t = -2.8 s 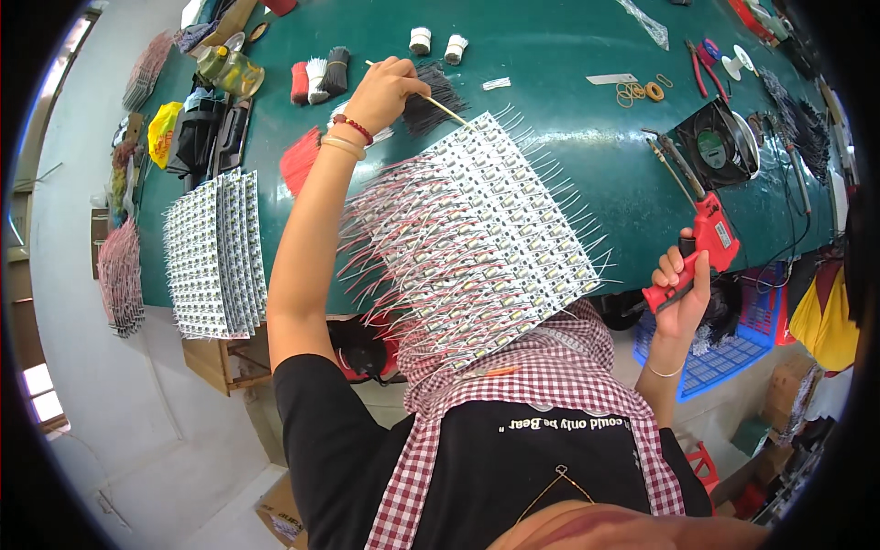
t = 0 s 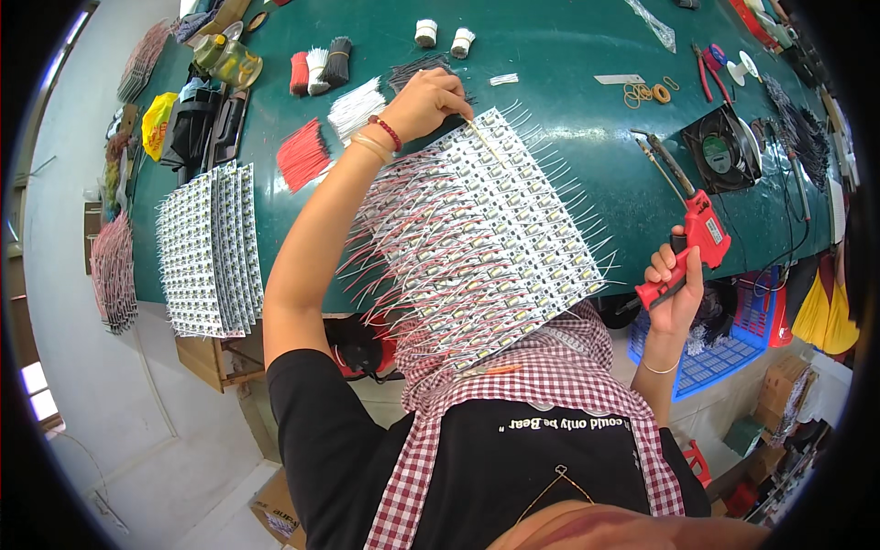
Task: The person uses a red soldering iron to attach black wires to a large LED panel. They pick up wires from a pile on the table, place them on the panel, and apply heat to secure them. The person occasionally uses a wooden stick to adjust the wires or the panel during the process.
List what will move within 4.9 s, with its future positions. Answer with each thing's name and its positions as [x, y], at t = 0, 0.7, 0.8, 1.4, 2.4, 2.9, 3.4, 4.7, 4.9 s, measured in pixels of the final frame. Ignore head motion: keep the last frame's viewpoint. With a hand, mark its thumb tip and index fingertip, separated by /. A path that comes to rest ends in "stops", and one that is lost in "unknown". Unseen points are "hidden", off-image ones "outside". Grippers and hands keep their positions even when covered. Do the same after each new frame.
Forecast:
red soldering gun: hidden [702, 228] [702, 228] [701, 229] [688, 227] [697, 230] [693, 241] stops
thin wooden stick: [466, 120] [485, 138] [485, 138] [488, 141] [454, 156] [452, 132] [479, 156] [496, 170] [496, 170]
left hand: [456, 109]/[468, 118] [467, 121]/[483, 128] [468, 122]/[483, 129] [471, 126]/[489, 133] [436, 138]/[454, 147] [418, 127]/[429, 121] [458, 139]/[469, 142] [474, 147]/[489, 153] [476, 149]/[490, 154]

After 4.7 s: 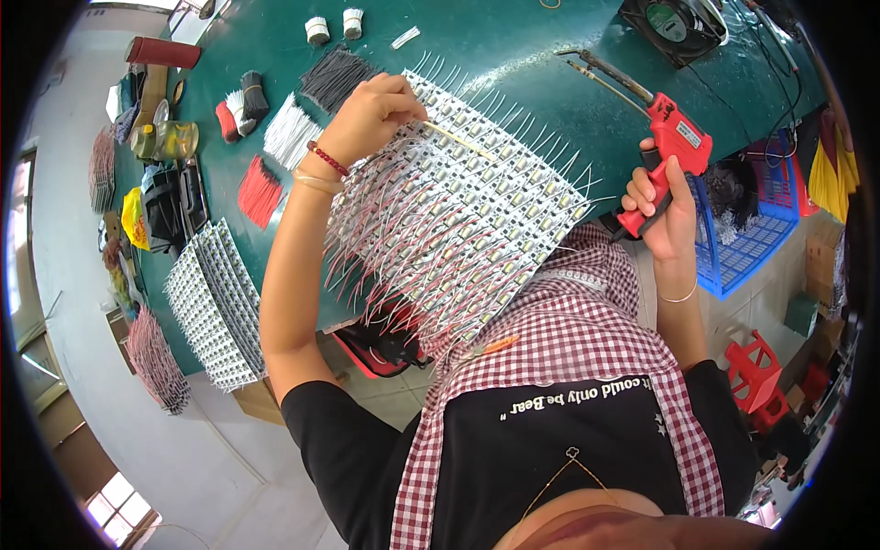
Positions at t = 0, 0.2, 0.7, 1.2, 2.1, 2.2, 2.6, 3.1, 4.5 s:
thin wooden stick: [436, 128] [436, 128] [443, 131] [447, 134] [467, 139] [467, 140] [470, 145] [480, 155] [485, 161]
left hand: [405, 116]/[421, 115] [408, 116]/[423, 115] [425, 119]/[438, 119] [428, 123]/[443, 122] [449, 127]/[460, 128] [448, 129]/[459, 129] [448, 135]/[462, 133] [461, 144]/[478, 144] [443, 148]/[472, 151]

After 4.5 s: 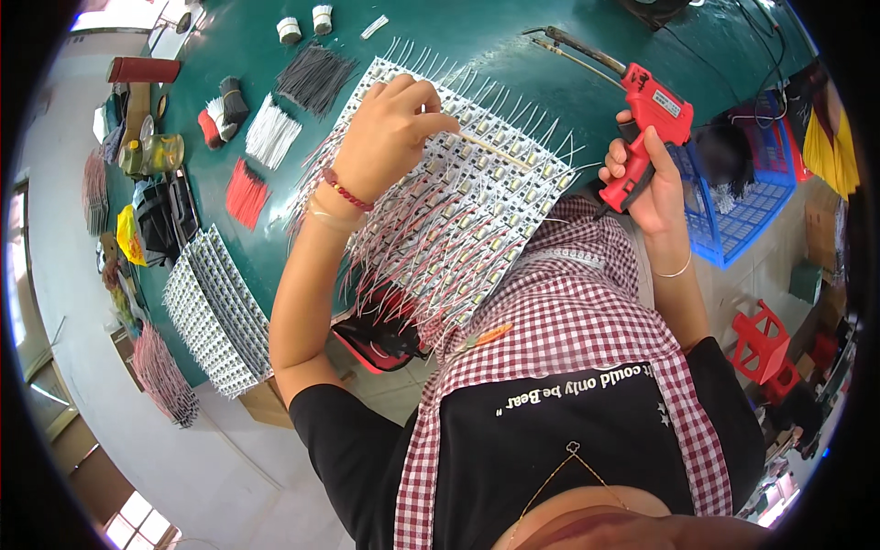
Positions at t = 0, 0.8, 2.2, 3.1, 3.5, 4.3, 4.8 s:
red soldering gun: [655, 104] [649, 145] [648, 147] [698, 119] [712, 134] [677, 115] [677, 117]
thin wooden stick: [467, 137] [497, 153] [499, 171] [465, 94] [509, 2] [531, 26] [531, 26]
left hand: [423, 128]/[453, 128] [450, 141]/[474, 140] [463, 146]/[484, 152] [430, 91]/[451, 84] outside [512, 262]/[516, 222] [494, 260]/[506, 230]
right hand: [654, 129]/[621, 117] [646, 168]/[615, 156] [644, 174]/[613, 157] [694, 147]/[664, 121] [707, 158]/[681, 130] [677, 142]/[645, 120] [679, 142]/[647, 119]

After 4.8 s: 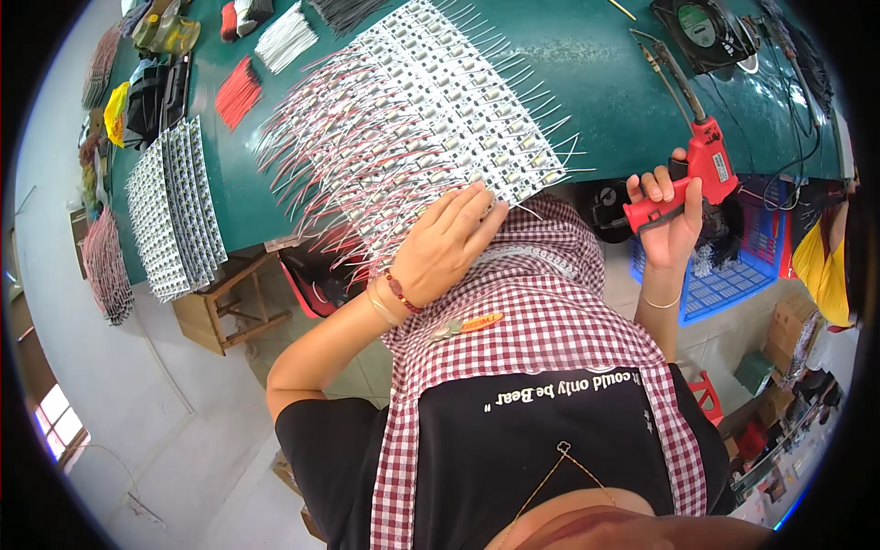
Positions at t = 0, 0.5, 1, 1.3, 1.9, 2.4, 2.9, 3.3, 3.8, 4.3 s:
red soldering gun: [708, 159] [706, 158] [702, 157] [699, 153] [695, 149] [697, 149] [697, 150] [699, 148] stops
left hand: [476, 232]/[500, 204] [498, 238]/[526, 212] [498, 246]/[521, 224] [508, 265]/[519, 220] [506, 242]/[487, 176] [503, 222]/[475, 157] [492, 204]/[463, 142] [484, 182]/[457, 123] [471, 178]/[450, 128] [466, 173]/[457, 134]

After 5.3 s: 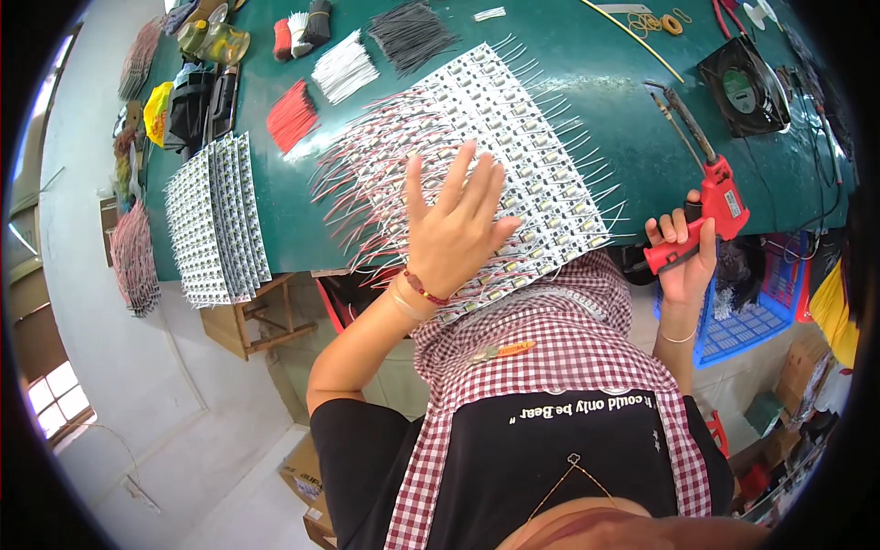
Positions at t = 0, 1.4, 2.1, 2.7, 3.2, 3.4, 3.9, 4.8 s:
red soldering gun: [720, 197] [716, 185] [717, 186] [718, 186] [718, 185] [718, 184] [718, 186] [724, 177]
left hand: [512, 214]/[496, 168] [490, 173]/[480, 152] [492, 177]/[481, 134] [494, 160]/[470, 118] [484, 156]/[465, 119] [477, 137]/[461, 103] [470, 135]/[456, 105] [433, 71]/[421, 49]

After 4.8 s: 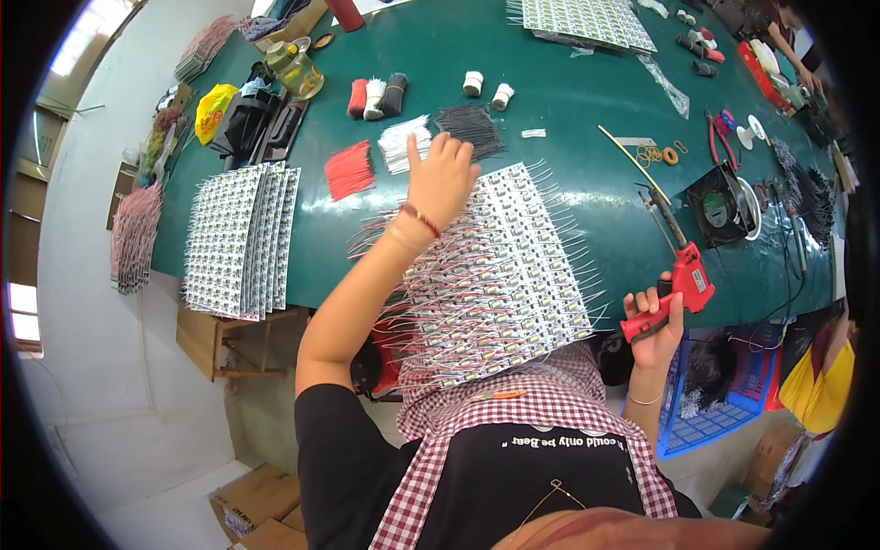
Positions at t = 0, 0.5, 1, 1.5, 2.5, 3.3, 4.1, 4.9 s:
red soldering gun: [689, 276] [694, 275] [697, 270] [695, 268] [691, 264] [607, 213] [622, 234] [622, 241]
small bunch of black wires: hidden hidden [472, 127] [481, 136] [481, 154] [578, 265] stops
left hand: [476, 169]/[471, 148] [484, 150]/[480, 147] [474, 129]/[484, 129] [483, 143]/[484, 141] [481, 152]/[488, 154] [572, 267]/[582, 267] [570, 269]/[568, 266] [569, 278]/[567, 273]
right hand: [682, 294]/[665, 273] [685, 295]/[668, 270] [688, 290]/[670, 266] [685, 288]/[667, 263] [683, 283]/[663, 260] [594, 243]/[586, 239] [585, 273]/[593, 259] [587, 278]/[596, 258]

